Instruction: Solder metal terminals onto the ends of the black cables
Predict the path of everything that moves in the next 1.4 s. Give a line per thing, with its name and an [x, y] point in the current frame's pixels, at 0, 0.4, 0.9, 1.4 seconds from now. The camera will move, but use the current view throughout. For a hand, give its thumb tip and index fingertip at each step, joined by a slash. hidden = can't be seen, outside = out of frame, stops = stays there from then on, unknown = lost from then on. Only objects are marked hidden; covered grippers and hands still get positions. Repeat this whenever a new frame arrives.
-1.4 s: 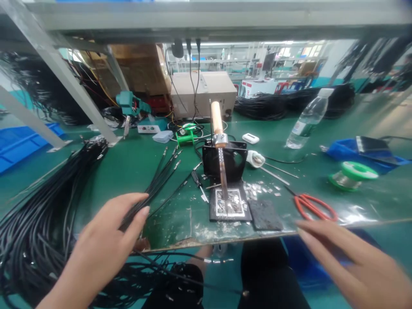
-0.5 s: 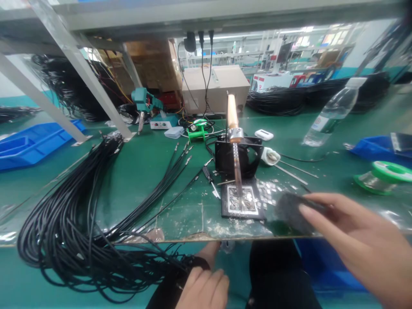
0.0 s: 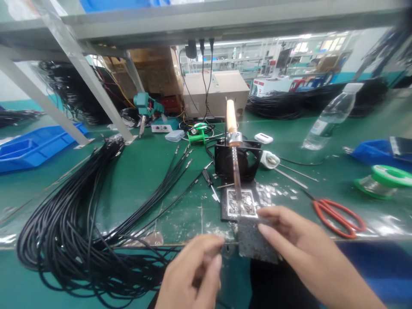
dark gray cleaning pad: [256, 239] [243, 233] [243, 227] [247, 233]
left hand: [216, 256]/[224, 244] [230, 215]/[224, 213] [232, 215]/[227, 213] [235, 230]/[243, 226]
right hand: [259, 225]/[254, 217] [246, 218]/[245, 212] [254, 216]/[249, 207] [257, 229]/[256, 214]

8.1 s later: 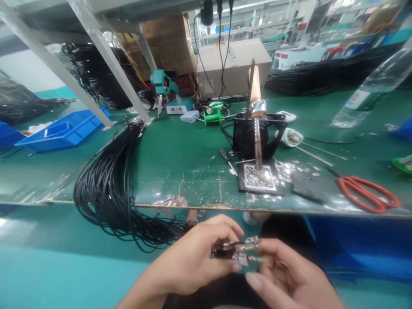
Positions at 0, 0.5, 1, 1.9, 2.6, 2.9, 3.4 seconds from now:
small bunch of black cables with metal terminals: [227, 251] [233, 255] [242, 257] [238, 250] [237, 241] [243, 254] [237, 255]
left hand: [242, 274]/[241, 262] [239, 264]/[246, 270] [240, 262]/[239, 273] [233, 246]/[240, 255] [237, 241]/[242, 251] [236, 252]/[245, 255] [233, 248]/[243, 259]

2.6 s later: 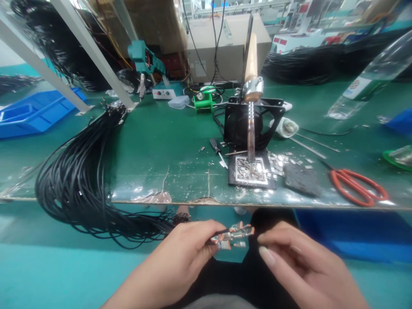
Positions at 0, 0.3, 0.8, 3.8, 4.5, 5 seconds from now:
small bunch of black cables with metal terminals: [224, 237] [229, 251] [224, 253] [177, 152] stops
left hand: [223, 241]/[228, 250] [222, 252]/[232, 254] [219, 248]/[228, 260] [253, 247]/[248, 259] [268, 244]/[267, 250] [259, 247]/[256, 259]
right hand: [258, 252]/[254, 251] [262, 233]/[260, 227] [255, 243]/[251, 246] unknown

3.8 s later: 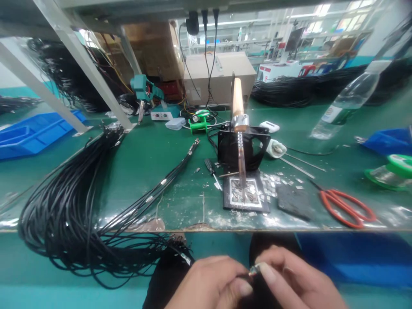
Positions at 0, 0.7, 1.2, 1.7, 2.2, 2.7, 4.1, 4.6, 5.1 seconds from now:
single black cable with metal terminal: [250, 272] [257, 270] [256, 273] [252, 256] [248, 237] [255, 228] [244, 211] stops
thin piece of solder wire: hidden hidden hidden [267, 267] [266, 253] [264, 237] [265, 225] stops
left hand: [252, 283]/[248, 297] [267, 280]/[266, 286] [258, 282]/[257, 297] [264, 273]/[256, 274] [262, 263]/[257, 253] [253, 229]/[258, 237] [245, 206]/[240, 217] [246, 204]/[240, 215] [244, 203]/[241, 216]

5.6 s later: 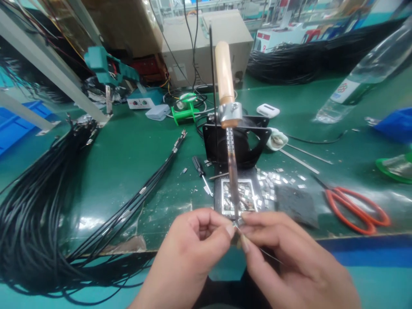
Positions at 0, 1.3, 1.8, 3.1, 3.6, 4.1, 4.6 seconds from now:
thin piece of solder wire: [261, 249] [269, 232] stops
right hand: [250, 241]/[247, 243] [243, 219]/[253, 234] [244, 219]/[253, 236] [242, 218]/[252, 237] [241, 218]/[253, 236] [240, 213]/[251, 232] [241, 214]/[253, 234]

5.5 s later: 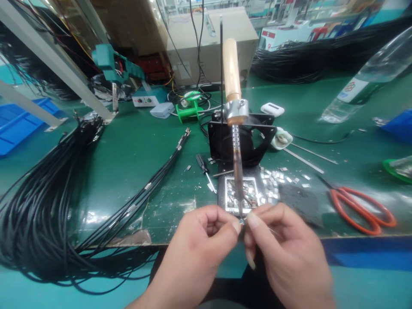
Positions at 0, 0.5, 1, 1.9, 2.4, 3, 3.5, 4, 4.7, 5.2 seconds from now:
left hand: [241, 223]/[241, 238] [238, 221]/[237, 237] [238, 217]/[235, 233] [240, 220]/[236, 236] [240, 224]/[240, 240] [240, 224]/[240, 239] [242, 218]/[234, 233] stops
right hand: [246, 218]/[256, 236] [246, 213]/[257, 233] [245, 209]/[256, 229] [245, 211]/[256, 232] [248, 221]/[255, 235] [247, 218]/[254, 233] [244, 211]/[256, 230] stops

